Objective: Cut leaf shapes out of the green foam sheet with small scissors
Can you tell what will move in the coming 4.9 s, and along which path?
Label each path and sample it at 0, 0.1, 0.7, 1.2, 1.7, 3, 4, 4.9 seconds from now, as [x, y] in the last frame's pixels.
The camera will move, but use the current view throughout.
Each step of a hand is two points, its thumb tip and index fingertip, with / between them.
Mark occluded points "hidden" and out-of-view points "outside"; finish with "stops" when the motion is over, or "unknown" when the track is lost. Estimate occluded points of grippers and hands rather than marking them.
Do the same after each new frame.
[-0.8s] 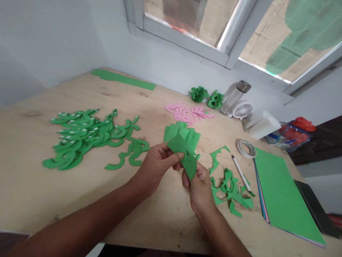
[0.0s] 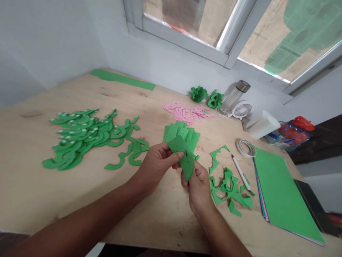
folded green foam piece: [184, 153] [184, 153] [183, 154] [183, 155] [180, 156] [180, 157] stops
small scissors: hidden hidden [189, 158] [188, 159] [188, 160] [187, 161] [185, 162] [185, 164]
left hand: [187, 156]/[182, 159] [187, 155]/[182, 158] [186, 153]/[181, 157] [185, 155]/[182, 158] [186, 152]/[180, 155] [186, 152]/[179, 157] [188, 152]/[176, 157] [188, 152]/[175, 156]
right hand: [187, 159]/[176, 173] [187, 159]/[176, 173] [185, 160]/[175, 172] [185, 159]/[176, 173] [187, 160]/[184, 179] [189, 160]/[185, 176] [186, 159]/[184, 178] [188, 160]/[184, 180]

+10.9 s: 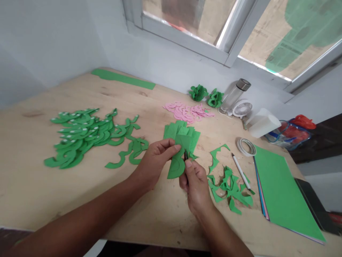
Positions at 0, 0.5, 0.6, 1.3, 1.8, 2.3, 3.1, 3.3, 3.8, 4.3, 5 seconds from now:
left hand: [186, 145]/[177, 156] [187, 145]/[178, 155] [187, 146]/[178, 156] [187, 146]/[178, 156] [186, 147]/[179, 156] [187, 147]/[179, 156] [187, 146]/[178, 156] [186, 147]/[177, 157] [186, 151]/[182, 156] stops

